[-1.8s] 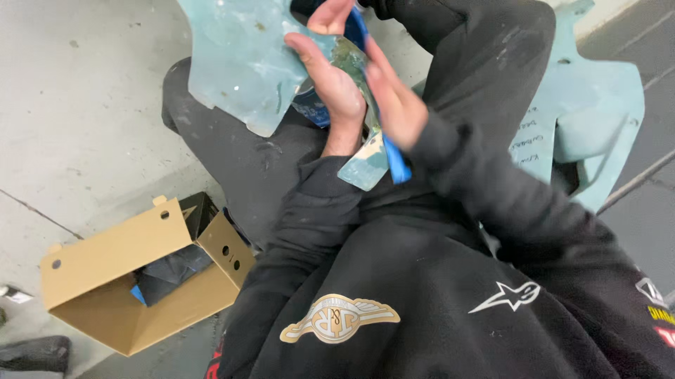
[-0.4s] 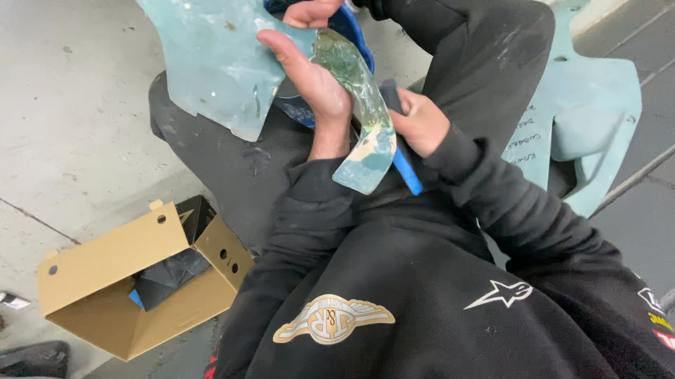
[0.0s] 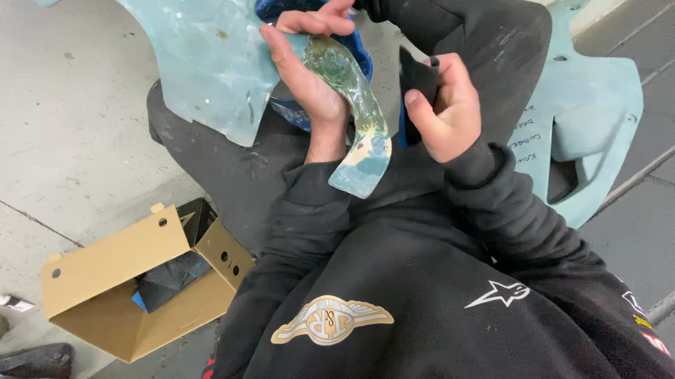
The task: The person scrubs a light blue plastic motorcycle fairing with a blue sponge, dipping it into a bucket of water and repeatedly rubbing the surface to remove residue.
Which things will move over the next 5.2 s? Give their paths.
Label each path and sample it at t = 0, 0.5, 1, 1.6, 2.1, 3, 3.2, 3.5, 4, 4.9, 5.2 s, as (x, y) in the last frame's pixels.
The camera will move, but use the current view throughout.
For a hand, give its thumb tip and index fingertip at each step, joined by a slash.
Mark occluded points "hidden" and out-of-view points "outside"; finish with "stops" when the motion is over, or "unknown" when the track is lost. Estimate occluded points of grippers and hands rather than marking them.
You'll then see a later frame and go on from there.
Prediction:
light blue motorcycle fairing: (219, 53) (215, 56) (206, 56) (206, 59) (207, 58) (212, 59) (216, 60) (215, 58) (215, 56) (207, 21) (209, 20)
blue sponge wrapped in dark sandpaper: (416, 95) (379, 114) (371, 116) (369, 109) (398, 98) (394, 122) (396, 129) (392, 101) (399, 132) (385, 104) (390, 104)
left hand: (271, 45)/(316, 33) (264, 35)/(315, 39) (261, 36)/(310, 39) (265, 31)/(307, 45) (268, 29)/(309, 45) (284, 41)/(321, 40) (281, 46)/(326, 43) (280, 43)/(320, 58) (281, 39)/(323, 59) (287, 38)/(327, 59) (281, 39)/(324, 59)
right hand: (411, 90)/(419, 81) (426, 114)/(377, 114) (384, 128)/(380, 118) (367, 126)/(377, 84) (386, 86)/(391, 79) (381, 130)/(388, 115) (380, 141)/(383, 133) (367, 109)/(391, 110) (376, 142)/(397, 138) (364, 109)/(379, 108) (372, 113)/(384, 108)

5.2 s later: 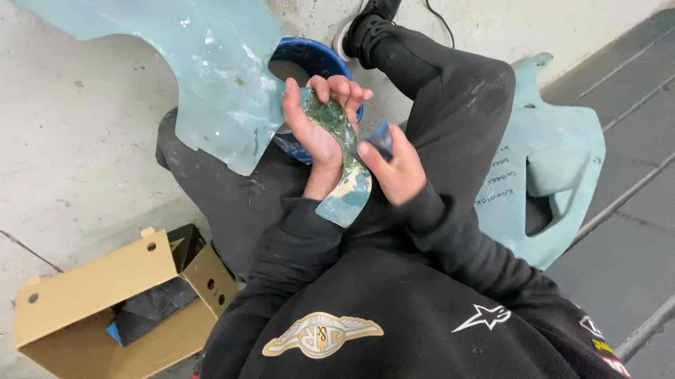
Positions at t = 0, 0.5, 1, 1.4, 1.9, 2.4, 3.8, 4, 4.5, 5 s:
light blue motorcycle fairing: (224, 65) (226, 64) (228, 65) (230, 65) (229, 68) stops
blue sponge wrapped in dark sandpaper: (379, 141) (384, 171) (374, 147) (375, 149) (382, 150) (364, 125) (367, 131) (375, 154) (364, 136) (376, 156)
left hand: (285, 83)/(322, 101) (285, 82)/(321, 102) (293, 84)/(325, 100) (293, 82)/(325, 103) (296, 83)/(327, 101) (294, 86)/(325, 102) (290, 89)/(330, 101) (289, 85)/(330, 101) (286, 85)/(327, 103) (277, 97)/(329, 78)
right hand: (363, 149)/(373, 144) (368, 174)/(377, 170) (354, 153)/(368, 151) (359, 151)/(364, 153) (361, 154)/(372, 154) (346, 134)/(356, 129) (348, 142)/(361, 121) (353, 168)/(368, 141) (344, 151)/(358, 122) (356, 165)/(366, 152)

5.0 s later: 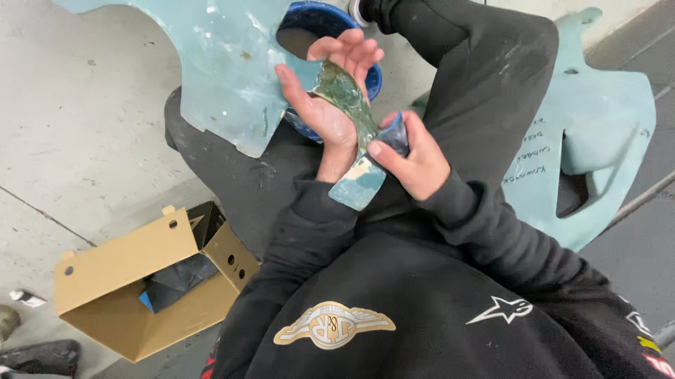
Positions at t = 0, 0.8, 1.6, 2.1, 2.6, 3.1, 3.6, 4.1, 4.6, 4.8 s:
light blue motorcycle fairing: (232, 48) (233, 58) (239, 59) (239, 58) (241, 61) (240, 62) (239, 64) (241, 63) (236, 67) (236, 66)
blue sponge wrapped in dark sandpaper: (393, 135) (390, 122) (371, 88) (389, 124) (379, 103) (374, 96) (391, 131) (371, 83) (370, 105) (388, 159)
left hand: (283, 75)/(339, 50) (284, 72)/(322, 81) (282, 75)/(326, 84) (278, 81)/(328, 87) (276, 91)/(330, 88) (276, 86)/(327, 89) (278, 88)/(329, 88) (278, 85)/(326, 88) stops
right hand: (372, 145)/(383, 131) (371, 133)/(384, 124) (354, 97)/(371, 96) (369, 135)/(379, 119) (360, 115)/(371, 97) (358, 107)/(361, 93) (376, 137)/(380, 136) (356, 99)/(360, 89) (353, 96)/(380, 120) (370, 151)/(394, 170)

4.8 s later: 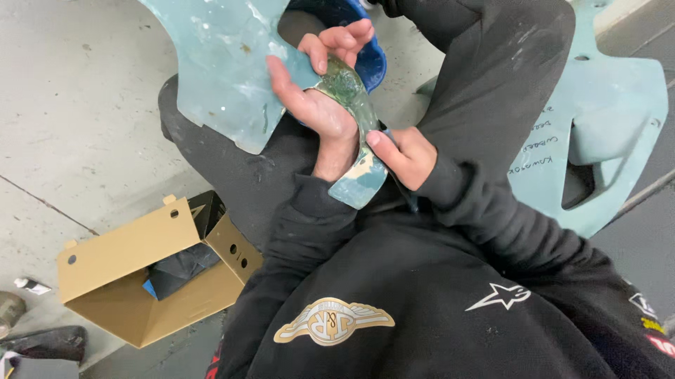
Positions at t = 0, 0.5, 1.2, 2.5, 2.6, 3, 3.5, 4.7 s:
light blue motorcycle fairing: (231, 45) (233, 46) (226, 41) (236, 44) (236, 42) (234, 41) (235, 39) (251, 40)
blue sponge wrapped in dark sandpaper: (390, 147) (379, 116) (381, 115) (382, 135) (374, 109) (387, 122) (373, 134) (382, 123)
left hand: (275, 64)/(323, 72) (285, 60)/(324, 72) (289, 60)/(321, 65) (293, 60)/(326, 70) (295, 57)/(327, 67) (292, 55)/(327, 64) (290, 58)/(326, 67) (285, 70)/(351, 29)
right hand: (372, 139)/(396, 159) (370, 120)/(372, 115) (374, 113)/(385, 114) (364, 105)/(395, 126) (352, 83)/(386, 87) (388, 153)/(381, 123) (389, 189)/(374, 141) (369, 227)/(382, 125)

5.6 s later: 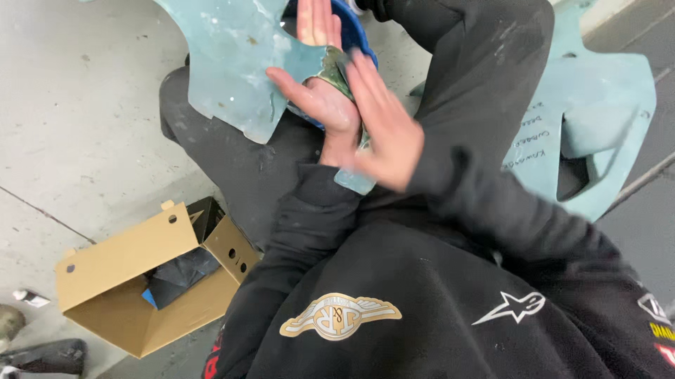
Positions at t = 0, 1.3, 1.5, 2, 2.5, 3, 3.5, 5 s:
blue sponge wrapped in dark sandpaper: (350, 67) (353, 63) (370, 119) (362, 76) (349, 63) (354, 86) (349, 80) (345, 77)
left hand: (272, 73)/outside (277, 64)/(309, 5) (275, 60)/outside (278, 63)/(314, 4) (280, 60)/(313, 1) (257, 93)/(272, 30) (264, 79)/(275, 24) (268, 74)/(282, 20)
right hand: (334, 136)/(351, 69) (335, 157)/(349, 65) (367, 224)/(373, 121) (358, 177)/(364, 74) (340, 161)/(349, 63) (348, 186)/(356, 86) (346, 188)/(352, 85) (330, 172)/(349, 78)

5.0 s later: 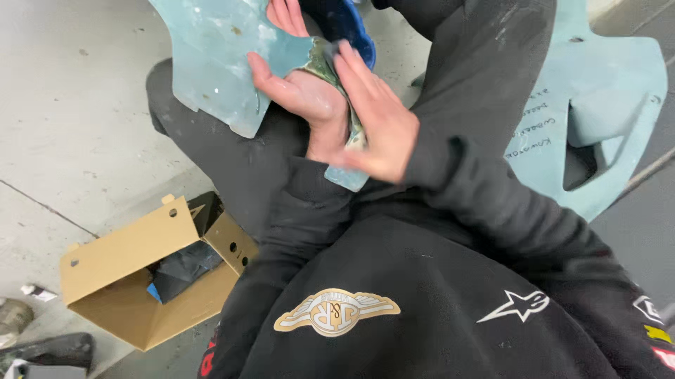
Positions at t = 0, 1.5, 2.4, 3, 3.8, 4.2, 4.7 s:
blue sponge wrapped in dark sandpaper: (335, 58) (340, 61) (351, 93) (340, 55) (331, 57) (336, 65) (348, 108)
right hand: (323, 158)/(340, 60) (328, 150)/(343, 63) (356, 219)/(354, 102) (335, 149)/(344, 56) (328, 150)/(336, 59) (336, 170)/(341, 68) (352, 223)/(352, 113)

